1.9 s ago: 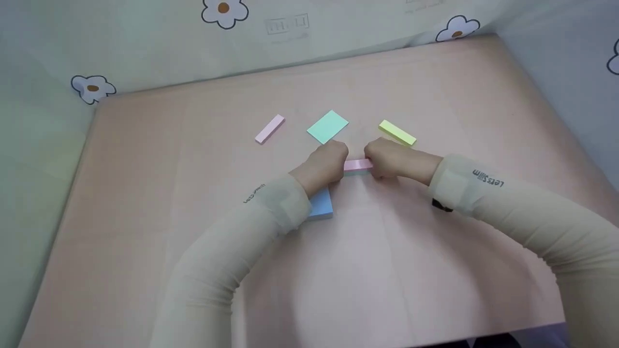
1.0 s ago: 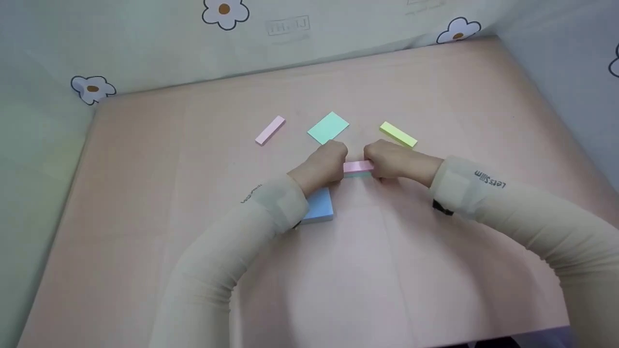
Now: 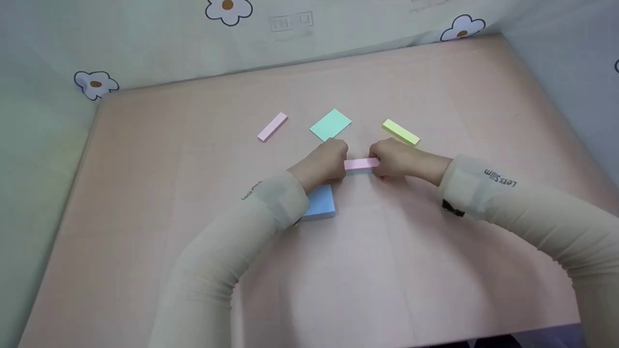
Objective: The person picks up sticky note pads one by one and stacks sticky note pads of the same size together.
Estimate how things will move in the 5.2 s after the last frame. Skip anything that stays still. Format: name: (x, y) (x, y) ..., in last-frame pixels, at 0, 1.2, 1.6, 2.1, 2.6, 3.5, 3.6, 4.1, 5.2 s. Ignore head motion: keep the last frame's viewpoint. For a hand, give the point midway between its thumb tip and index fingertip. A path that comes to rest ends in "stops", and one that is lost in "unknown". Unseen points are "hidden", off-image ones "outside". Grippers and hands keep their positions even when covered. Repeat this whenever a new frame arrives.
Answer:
narrow yellow sticky note pad: (400, 131) (400, 131) (400, 131) (399, 132) (399, 131) (407, 152) (407, 152) (393, 157) hidden
left hand: (335, 172) (313, 159) (267, 162) (262, 167) (264, 167) (262, 168) stops
right hand: (371, 171) (400, 142) (423, 132) (409, 143) (409, 144) (419, 152) (417, 151) (393, 157) unknown

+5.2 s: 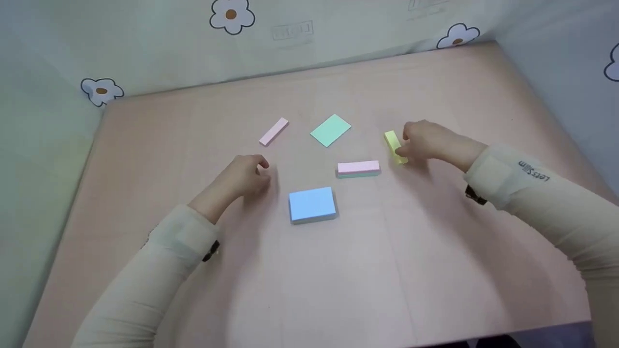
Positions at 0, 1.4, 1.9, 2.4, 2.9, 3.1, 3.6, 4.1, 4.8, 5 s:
left hand: (263, 176) (321, 161) (322, 162) (330, 165) (332, 173) (333, 172) (333, 173) (329, 170) (340, 168) (339, 171)

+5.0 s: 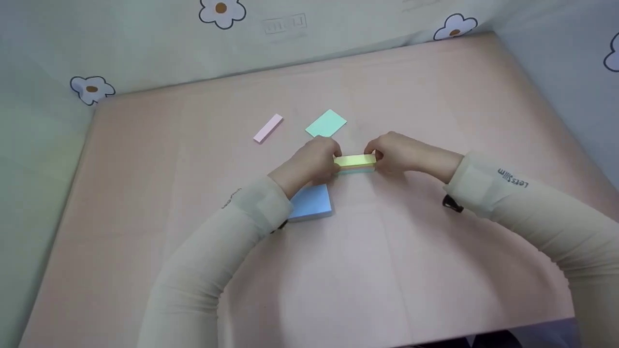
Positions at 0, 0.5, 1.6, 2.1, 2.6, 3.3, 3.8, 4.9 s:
narrow pink sticky note pad: (268, 129) (268, 129) (268, 129) (268, 129) (268, 129) (268, 129) (267, 127) (290, 141)
left hand: (334, 167) (333, 170) (330, 171) (332, 173) (275, 149) (254, 137) (259, 140) (294, 158)
right hand: (369, 165) (369, 167) (369, 170) (369, 167) (408, 138) (420, 141) stops

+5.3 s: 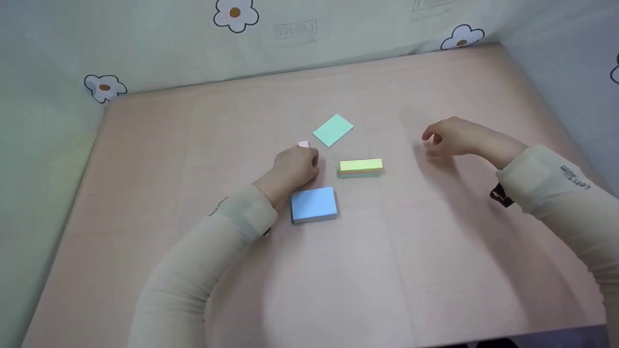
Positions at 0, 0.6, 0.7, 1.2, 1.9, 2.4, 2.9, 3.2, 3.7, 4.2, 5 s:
narrow pink sticky note pad: (304, 146) (309, 160) (308, 158) (309, 160) (307, 160) (304, 161) (305, 152) (335, 147) (359, 161) stops
left hand: (311, 172) (310, 155) (306, 149) (305, 162) (291, 167) (272, 173) (271, 176) (268, 178) (267, 179) (271, 179) (338, 170)
right hand: (422, 150) (422, 149) (423, 148) (426, 148) (369, 140) (324, 166) (327, 158) (354, 152) (376, 163) stops

